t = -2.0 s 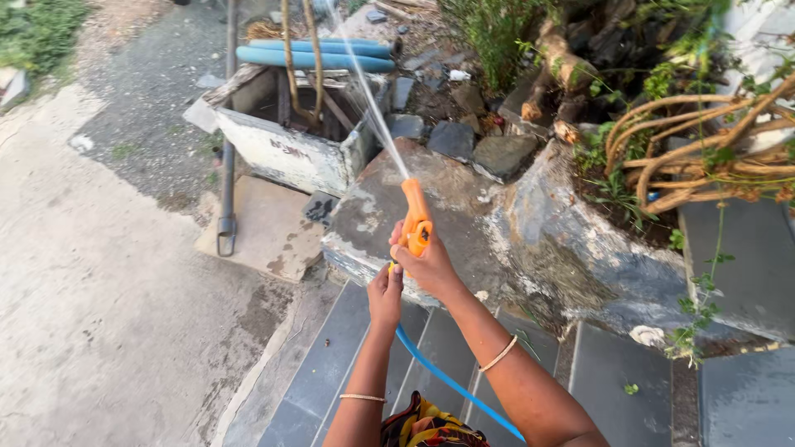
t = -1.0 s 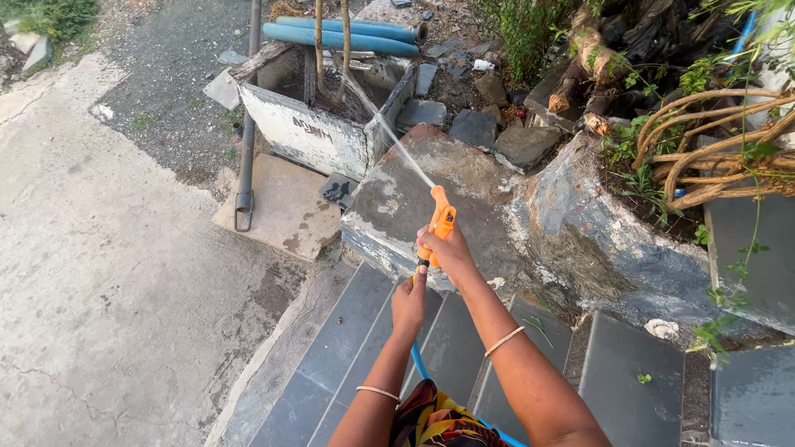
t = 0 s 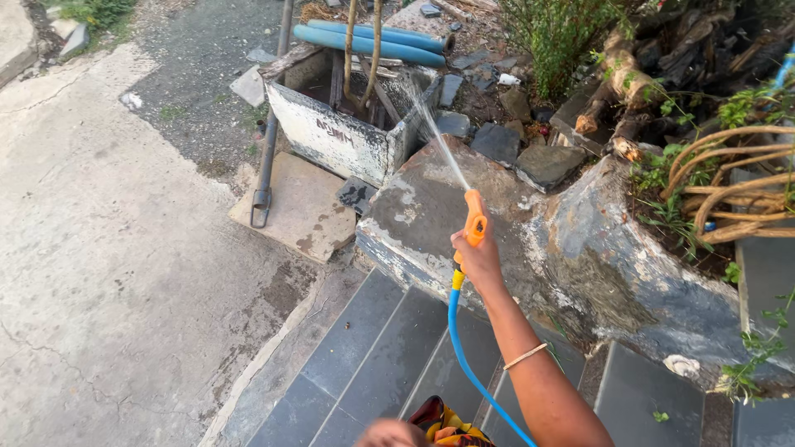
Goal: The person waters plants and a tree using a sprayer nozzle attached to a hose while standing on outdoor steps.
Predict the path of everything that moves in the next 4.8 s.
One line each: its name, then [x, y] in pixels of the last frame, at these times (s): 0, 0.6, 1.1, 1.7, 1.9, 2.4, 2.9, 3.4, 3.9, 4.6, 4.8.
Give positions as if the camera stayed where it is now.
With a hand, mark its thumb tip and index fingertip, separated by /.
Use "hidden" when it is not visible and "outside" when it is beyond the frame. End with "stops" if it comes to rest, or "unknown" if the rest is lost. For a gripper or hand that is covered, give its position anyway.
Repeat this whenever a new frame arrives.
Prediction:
orange spray nozzle: [475, 225] [525, 183] [550, 165] [533, 169] [529, 168] [529, 168] [543, 160] [546, 152] [534, 158] [511, 177] [502, 177]
blue garden hose: [467, 369] [499, 325] [518, 319] [511, 333] [511, 331] [504, 330] [514, 326] [521, 324] [514, 335] [489, 354] [486, 356]
left hand: [383, 417]/[385, 395] [300, 346]/[297, 331] [530, 233]/[512, 215] [504, 231]/[496, 246] [503, 232]/[494, 246] [499, 233]/[491, 250] [502, 220]/[493, 234] [503, 212]/[494, 227] [498, 222]/[492, 237] [484, 240]/[475, 262] [476, 244]/[473, 263]
right hand: [455, 239]/[479, 201] [500, 196]/[511, 179] [526, 176]/[534, 165] [515, 179]/[521, 163] [512, 180]/[514, 169] [510, 181]/[513, 174] [522, 169]/[526, 161] [525, 162]/[526, 153] [514, 169]/[518, 157] [492, 186]/[494, 182] [483, 189]/[485, 186]

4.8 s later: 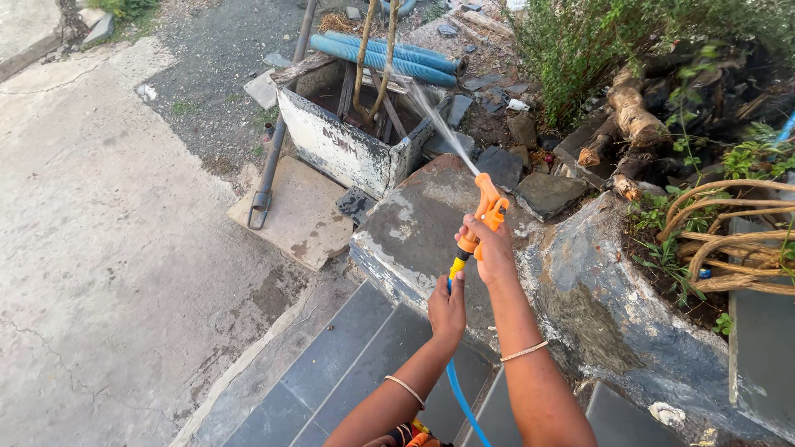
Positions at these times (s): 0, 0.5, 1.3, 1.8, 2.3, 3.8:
orange spray nozzle: [489, 207] [475, 203] [458, 202] [456, 209] [458, 213] [462, 186]
left hand: [459, 273]/[455, 291] [448, 267]/[445, 289] [438, 265]/[437, 286] [436, 272]/[436, 288] [437, 276]/[436, 294] [432, 249]/[429, 269]
right hand: [469, 218]/[473, 214] [457, 212]/[462, 207] [439, 209]/[447, 204] [438, 218]/[447, 212] [440, 221]/[447, 215] [443, 195]/[445, 190]

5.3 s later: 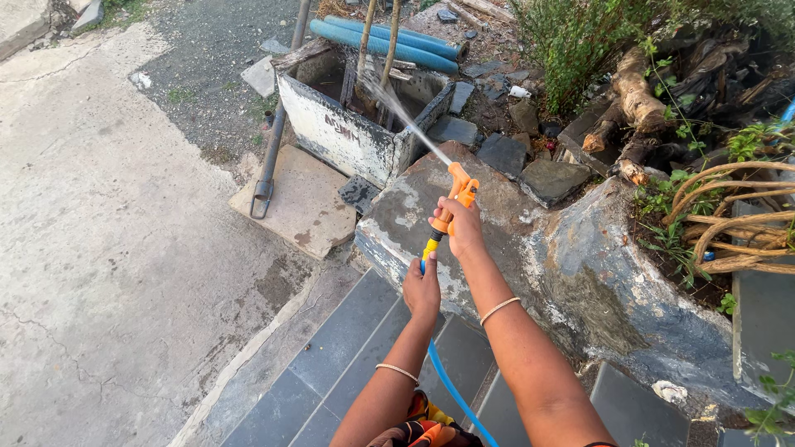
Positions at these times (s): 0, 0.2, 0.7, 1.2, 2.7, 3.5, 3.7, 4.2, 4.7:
orange spray nozzle: [460, 194] [460, 195] [462, 196] [461, 196] [453, 195] [446, 198] [445, 196] [443, 197] [477, 203]
left hand: [432, 253]/[427, 273] [433, 254]/[428, 276] [434, 256]/[431, 276] [433, 255]/[429, 277] [424, 254]/[424, 268] [419, 256]/[418, 276] [418, 254]/[417, 274] [416, 257]/[416, 275] [440, 258]/[435, 277]
right hand: [443, 200]/[447, 197] [443, 201]/[447, 200] [444, 203]/[450, 201] [443, 202]/[451, 199] [434, 201]/[439, 200] [427, 203]/[436, 199] [425, 203]/[436, 197] [423, 204]/[432, 196] [455, 209]/[466, 203]

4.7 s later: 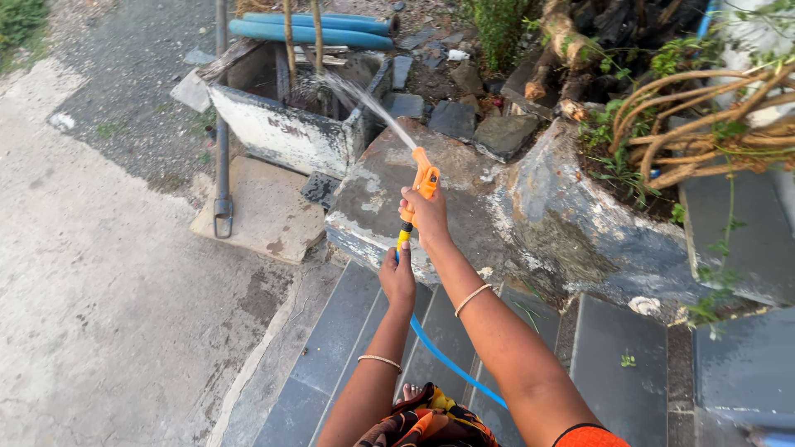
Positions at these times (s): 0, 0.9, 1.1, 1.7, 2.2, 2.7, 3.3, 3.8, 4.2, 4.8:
orange spray nozzle: [425, 180] [599, 205] [609, 195] [586, 157] [591, 144] [597, 142] [585, 148] [577, 165] [610, 222] [643, 253]
blue garden hose: [450, 364] [533, 369] [542, 359] [531, 316] [526, 294] [525, 289] [520, 288] [507, 299] [511, 344] [522, 371]
left hand: [404, 242]/[404, 262] [532, 249]/[518, 261] [540, 241]/[525, 252] [532, 206]/[519, 223] [531, 193]/[520, 208] [536, 189]/[521, 205] [529, 195]/[518, 210] [522, 210]/[516, 223] [547, 249]/[532, 257] [565, 275]/[544, 289]
right hand: [405, 191]/[414, 182] [573, 207]/[584, 202] [580, 200]/[595, 192] [562, 162]/[566, 160] [564, 151]/[574, 146] [569, 145]/[580, 141] [560, 153]/[569, 146] [553, 165]/[563, 163] [587, 214]/[606, 214] [632, 243]/[637, 244]

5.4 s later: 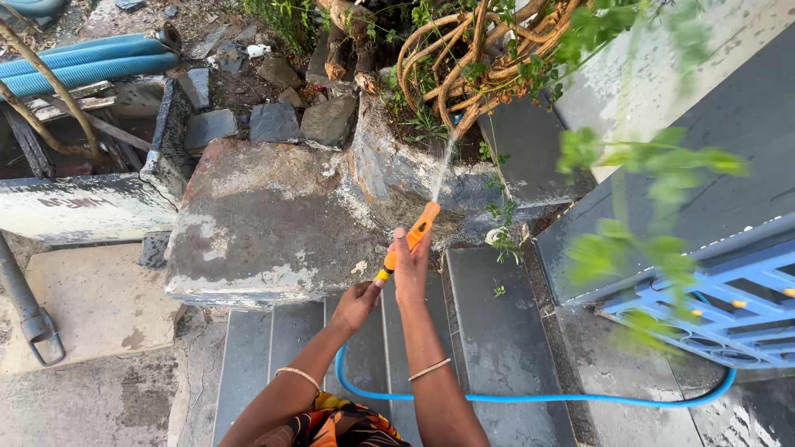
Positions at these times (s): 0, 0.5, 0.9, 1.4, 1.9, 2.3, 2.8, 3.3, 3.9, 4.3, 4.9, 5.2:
orange spray nozzle: [416, 232] [400, 226] [426, 229] [442, 235] [423, 233] [412, 233] [409, 230] [412, 231] [430, 235] [428, 239] [439, 242] [445, 248]
blue garden hose: [383, 396] [382, 394] [393, 391] [397, 396] [392, 399] [391, 400] [393, 399] [395, 399] [395, 403] stops
left hand: [380, 281]/[374, 303] [368, 280]/[365, 297] [391, 278]/[381, 295] [402, 282]/[392, 296] [388, 284]/[380, 299] [382, 285]/[374, 301] [380, 284]/[375, 296] [383, 284]/[377, 297] [394, 286]/[386, 305] [395, 289]/[385, 307] [402, 292]/[394, 307] [407, 295]/[398, 312]
right hand: [399, 231]/[414, 220] [373, 231]/[392, 219] [401, 250]/[426, 219] [416, 253]/[447, 221] [399, 255]/[426, 224] [389, 260]/[412, 221] [384, 260]/[411, 220] [386, 257]/[414, 219] [404, 253]/[435, 224] [403, 257]/[430, 226] [413, 260]/[446, 229] [419, 262]/[450, 235]

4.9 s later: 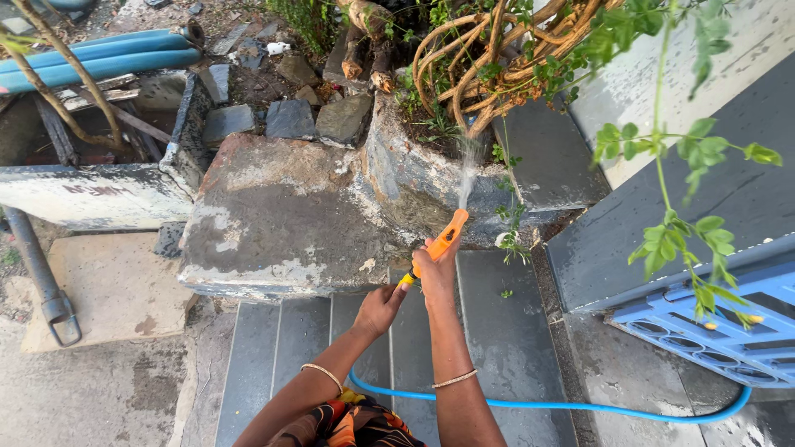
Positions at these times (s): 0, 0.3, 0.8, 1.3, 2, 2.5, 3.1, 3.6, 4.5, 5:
orange spray nozzle: [445, 238] [451, 244] [445, 239] [463, 248] [455, 253] [446, 254] [450, 258] [455, 259] [413, 273] [410, 296]
blue garden hose: [396, 394] [397, 394] [397, 392] [403, 384] [401, 386] [397, 393] [400, 397] [401, 399] [377, 408] [370, 417]
left hand: [406, 285]/[398, 300] [411, 288]/[401, 305] [408, 287]/[398, 302] [418, 287]/[410, 294] [412, 297]/[404, 299] [406, 300]/[398, 298] [409, 306]/[400, 314] [413, 306]/[403, 315] [380, 320]/[375, 325] [374, 340]/[371, 346]
right hand: [419, 254]/[453, 226] [424, 257]/[456, 233] [419, 260]/[447, 230] [436, 263]/[469, 232] [430, 274]/[466, 236] [421, 277]/[453, 236] [426, 277]/[461, 240] [430, 280]/[462, 240] [391, 299]/[424, 250] [387, 323]/[418, 273]

